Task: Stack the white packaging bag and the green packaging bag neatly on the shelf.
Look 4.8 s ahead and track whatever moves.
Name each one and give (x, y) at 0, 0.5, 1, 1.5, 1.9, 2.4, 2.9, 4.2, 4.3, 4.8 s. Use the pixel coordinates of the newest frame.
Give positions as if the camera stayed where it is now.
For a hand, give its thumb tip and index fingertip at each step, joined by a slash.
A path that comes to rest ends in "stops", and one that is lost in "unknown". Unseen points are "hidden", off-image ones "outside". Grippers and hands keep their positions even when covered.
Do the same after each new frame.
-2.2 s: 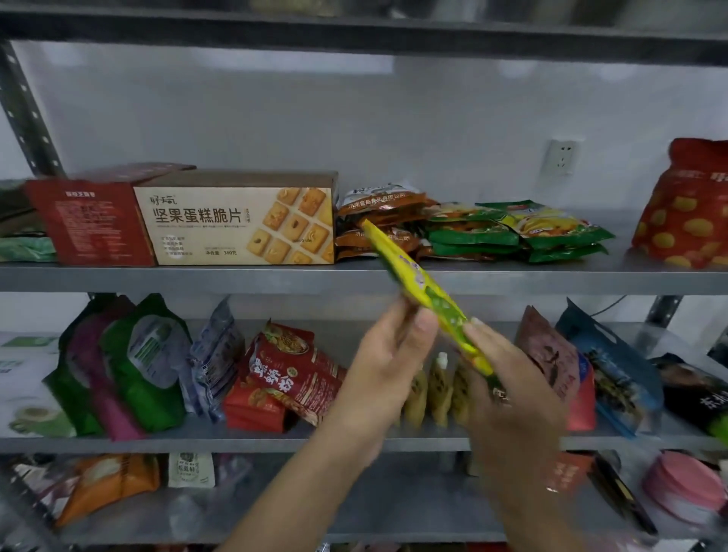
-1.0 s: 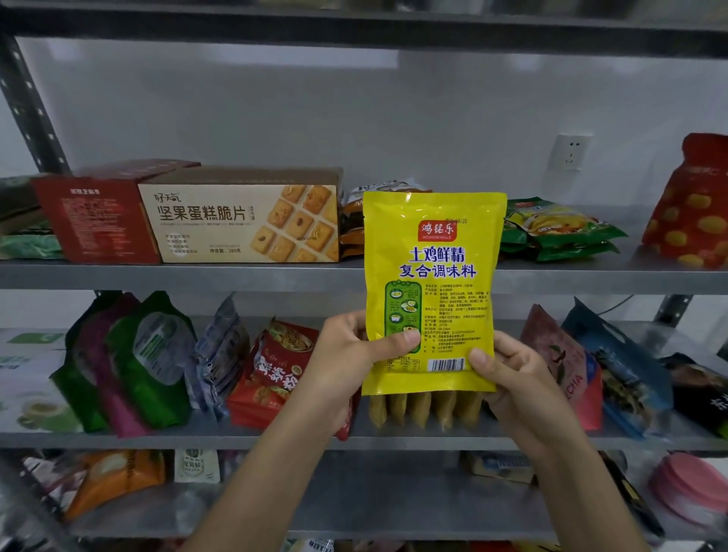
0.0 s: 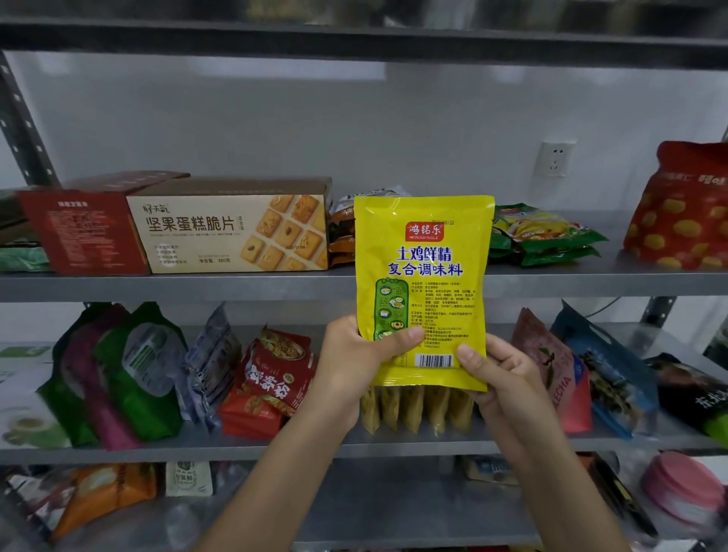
green and yellow seasoning packet: (422, 293) (431, 297) (436, 307) (445, 308) (443, 295) (406, 296) (439, 266) (380, 195) (380, 195) (380, 201)
green and yellow seasoning packet: (458, 221) (458, 221) (458, 221) (458, 221) (458, 221) (458, 221) hidden (461, 208) (467, 200) (534, 197)
left hand: (422, 334)/(413, 315) (403, 320)/(420, 329) (407, 330)/(426, 336) (413, 327)/(431, 331) (401, 318)/(391, 314) (404, 299)/(413, 295) (422, 291)/(421, 280) (422, 200)/(402, 191) (422, 201)/(402, 192) (439, 195)/(421, 165)
right hand: (464, 354)/(440, 329) (472, 346)/(448, 330) (479, 352)/(460, 336) (486, 357)/(465, 340) (481, 344)/(475, 325) (412, 368)/(415, 324) (456, 295)/(446, 292) (465, 204)/(496, 206) (467, 203)/(492, 197) (538, 235)/(569, 214)

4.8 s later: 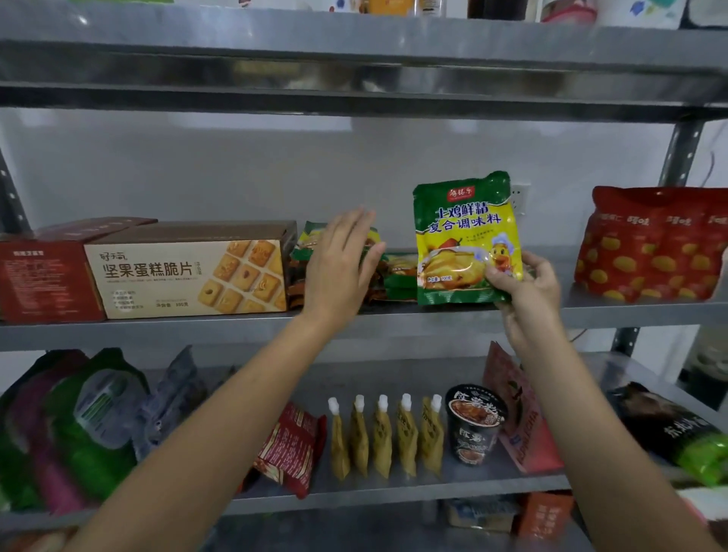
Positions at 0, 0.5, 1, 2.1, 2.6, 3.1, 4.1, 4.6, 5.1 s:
green and yellow seasoning packet: (468, 240) (453, 303) (444, 328) (456, 335) (439, 333) (436, 334) (424, 347) (439, 338) (438, 332)
left hand: (383, 239)/(370, 211) (417, 322)/(428, 332) (431, 368)/(424, 357) (426, 341)/(431, 340) (411, 368)/(411, 359) (404, 368)/(404, 361) (398, 338)/(418, 351) (415, 376)/(418, 360) (415, 371)/(416, 356)
right hand: (482, 273)/(510, 253) (480, 344)/(477, 323) (480, 358)/(462, 344) (485, 367)/(469, 356) (468, 361)/(455, 352) (447, 386)/(444, 369) (456, 363)/(451, 341) (471, 359)/(466, 346) (472, 356)/(470, 344)

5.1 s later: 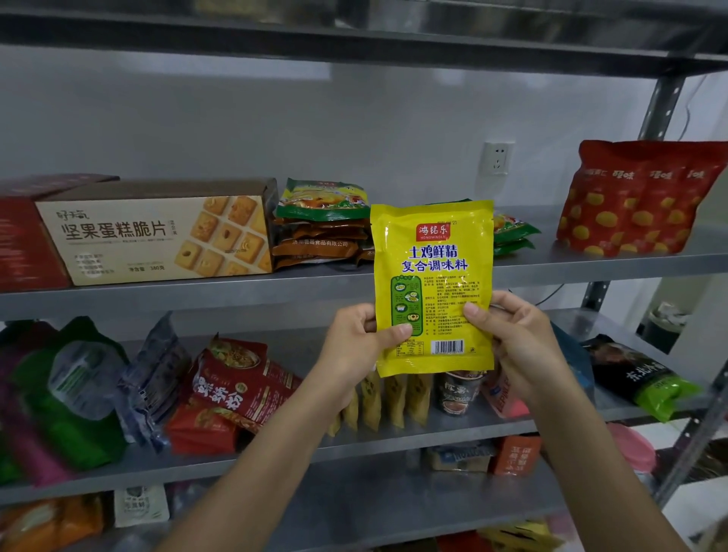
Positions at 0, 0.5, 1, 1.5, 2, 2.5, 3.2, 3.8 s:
green and yellow seasoning packet: (433, 288) (421, 284) (421, 283) (421, 281) (430, 280) (455, 246) (464, 251) (366, 177)
left hand: (409, 327)/(410, 313) (399, 320)/(400, 306) (398, 330)/(396, 310) (398, 325)/(399, 309) (383, 311)/(401, 314) (485, 279)/(448, 254) (431, 291)/(430, 287) (336, 171)/(304, 128)
right hand: (466, 310)/(464, 299) (451, 330)/(440, 311) (449, 330)/(437, 312) (449, 337)/(437, 311) (471, 324)/(448, 310) (445, 326)/(442, 292) (472, 290)/(459, 288) (383, 183)/(414, 151)

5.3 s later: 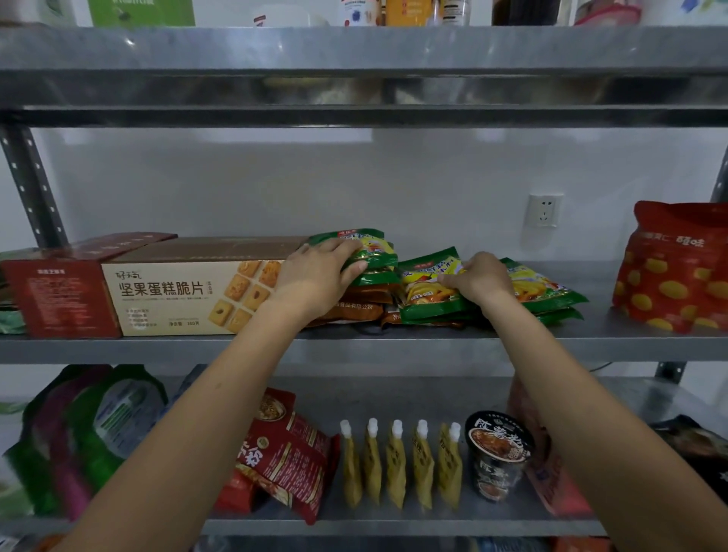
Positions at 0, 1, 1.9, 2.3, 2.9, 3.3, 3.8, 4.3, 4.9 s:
green and yellow seasoning packet: (356, 249) (342, 272) stops
green and yellow seasoning packet: (433, 285) (446, 283) (454, 344) (433, 328) (438, 337) (405, 326) (435, 347) (438, 354) (442, 347)
left hand: (364, 257)/(359, 237) (407, 315)/(412, 315) (431, 383)/(428, 366) (425, 392)/(418, 367) (428, 390)/(418, 368) (447, 354)/(451, 348) (419, 364)/(433, 362) (435, 397)/(431, 373) (436, 394)/(432, 370)
right hand: (438, 272)/(462, 271) (455, 301)/(486, 287) (474, 362)/(468, 355) (454, 386)/(448, 357) (452, 391)/(451, 371) (427, 400)/(435, 342) (463, 379)/(462, 355) (462, 396)/(452, 363) (478, 384)/(455, 366)

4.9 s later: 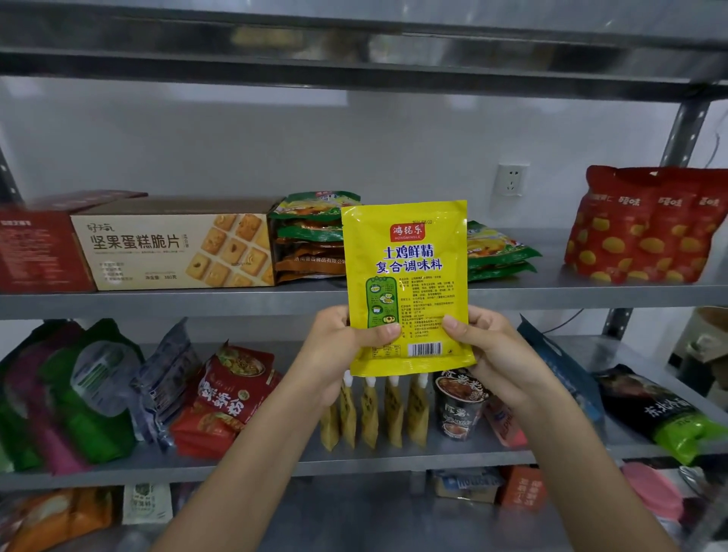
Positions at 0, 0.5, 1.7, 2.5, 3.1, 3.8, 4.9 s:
green and yellow seasoning packet: (408, 288) (432, 250) (412, 265) (394, 215) (333, 196) (327, 197) (328, 200)
green and yellow seasoning packet: hidden hidden hidden hidden (398, 257) (410, 257) (429, 306)
left hand: (403, 330)/(400, 312) (440, 293)/(417, 257) (402, 294)/(400, 283) (381, 244)/(375, 226) (313, 169)/(297, 158) (351, 216)/(345, 211) (417, 335)/(411, 325)
right hand: (439, 318)/(421, 308) (446, 293)/(433, 275) (425, 295)/(443, 282) (412, 245)/(426, 228) (401, 251)/(402, 255) (388, 271)/(405, 246) (452, 327)/(444, 322)

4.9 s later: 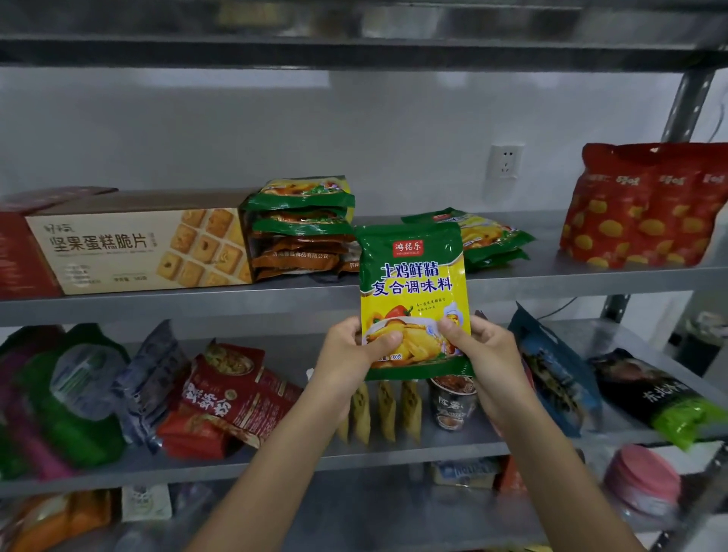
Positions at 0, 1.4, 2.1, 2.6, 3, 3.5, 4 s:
green and yellow seasoning packet: (414, 300) (425, 284) (402, 309) (424, 307) (426, 311) (422, 303) (412, 313)
left hand: (402, 332)/(396, 321) (404, 324)/(389, 298) (378, 294)/(401, 300) (400, 327)/(406, 320) (408, 333)/(408, 323) (405, 352)/(403, 333) (399, 339)/(396, 325)
right hand: (439, 323)/(431, 317) (435, 341)/(440, 323) (453, 354)/(440, 316) (457, 346)/(444, 330) (460, 347)/(449, 333) (442, 340)/(436, 327) (424, 352)/(417, 337)

